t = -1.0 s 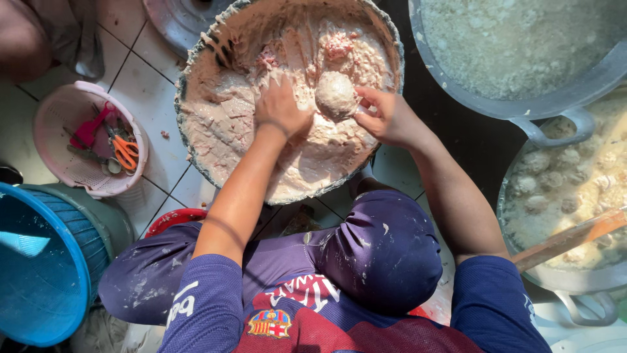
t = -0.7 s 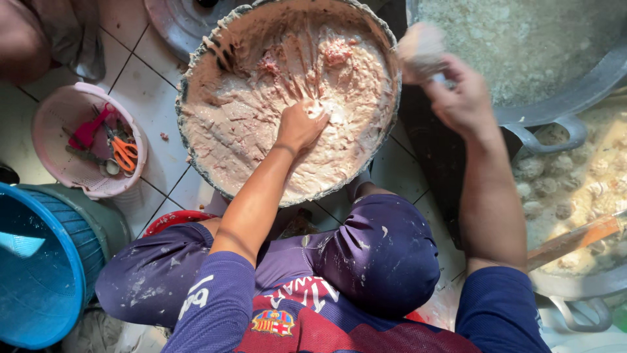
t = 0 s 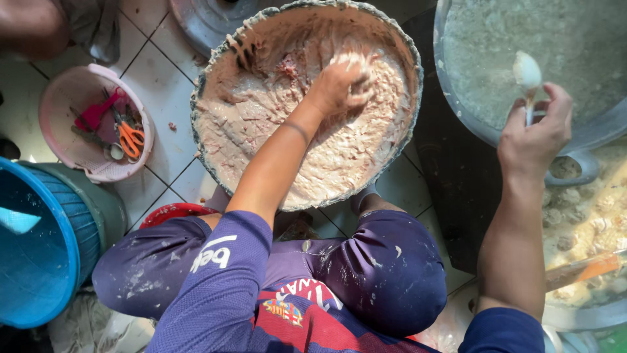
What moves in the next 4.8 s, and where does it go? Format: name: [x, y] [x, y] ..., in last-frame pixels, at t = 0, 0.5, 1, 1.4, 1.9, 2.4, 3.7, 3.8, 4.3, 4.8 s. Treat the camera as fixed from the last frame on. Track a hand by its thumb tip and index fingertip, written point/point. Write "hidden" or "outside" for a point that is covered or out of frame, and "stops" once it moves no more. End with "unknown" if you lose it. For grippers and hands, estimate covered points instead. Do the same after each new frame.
white plastic spoon: [528, 80] [361, 107] [370, 132] [469, 91] [540, 54] [422, 63] [387, 86] [390, 85] [394, 73] [364, 77]
large raw meatball: hidden [334, 115] [348, 120] [457, 64] [509, 50] hidden hidden hidden hidden hidden
pinch of minced meat filling: hidden hidden hidden hidden hidden hidden hidden hidden [124, 217] [332, 108]
left hand: [369, 94]/[364, 78] [343, 132]/[335, 108] [328, 133]/[328, 118] [301, 81]/[287, 50] [341, 138]/[326, 108] [288, 109]/[276, 74] [227, 232]/[235, 232] [221, 235]/[230, 235] [123, 217]/[134, 214] [336, 114]/[335, 105]
right hand: [523, 108]/[542, 90] [375, 126]/[373, 96] [368, 140]/[359, 122] [464, 98]/[460, 80] [535, 95]/[561, 56] [431, 83]/[447, 54] [389, 110]/[396, 89] [391, 107]/[396, 88] [373, 113]/[370, 103] [345, 124]/[341, 110]

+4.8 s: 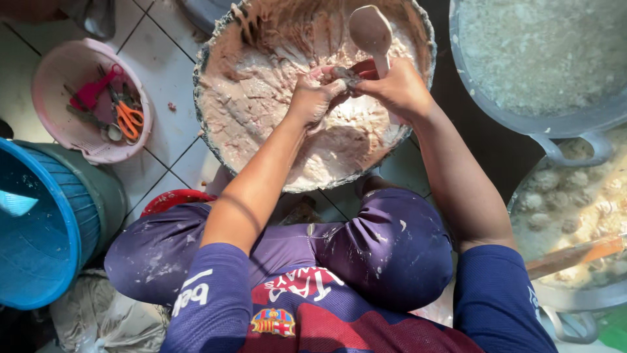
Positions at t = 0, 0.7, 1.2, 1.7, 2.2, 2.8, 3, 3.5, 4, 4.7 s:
white plastic spoon: [374, 41] [327, 58] [344, 41] [501, 54] [406, 60] [378, 95] [385, 93] [426, 80] [512, 44] [431, 48]
large raw meatball: hidden hidden hidden hidden [350, 73] [367, 69] [377, 57] [426, 43] outside outside
pinch of minced meat filling: [342, 76] [316, 95] [329, 89] hidden hidden hidden hidden hidden hidden hidden
left hand: [345, 84]/[344, 75] [310, 108]/[303, 92] [343, 119]/[328, 116] [355, 95]/[338, 88] [362, 94]/[349, 78] [338, 93]/[340, 90] [340, 101]/[335, 91] [305, 107]/[278, 84] [331, 123]/[310, 120] [344, 103]/[333, 94]
right hand: [355, 86]/[351, 74] [348, 82]/[344, 80] [348, 70]/[358, 59] [513, 80]/[511, 66] [419, 75]/[423, 72] [377, 103]/[375, 101] [382, 100]/[378, 98] [422, 85]/[419, 89] [513, 70]/[530, 50] [444, 65]/[442, 59]

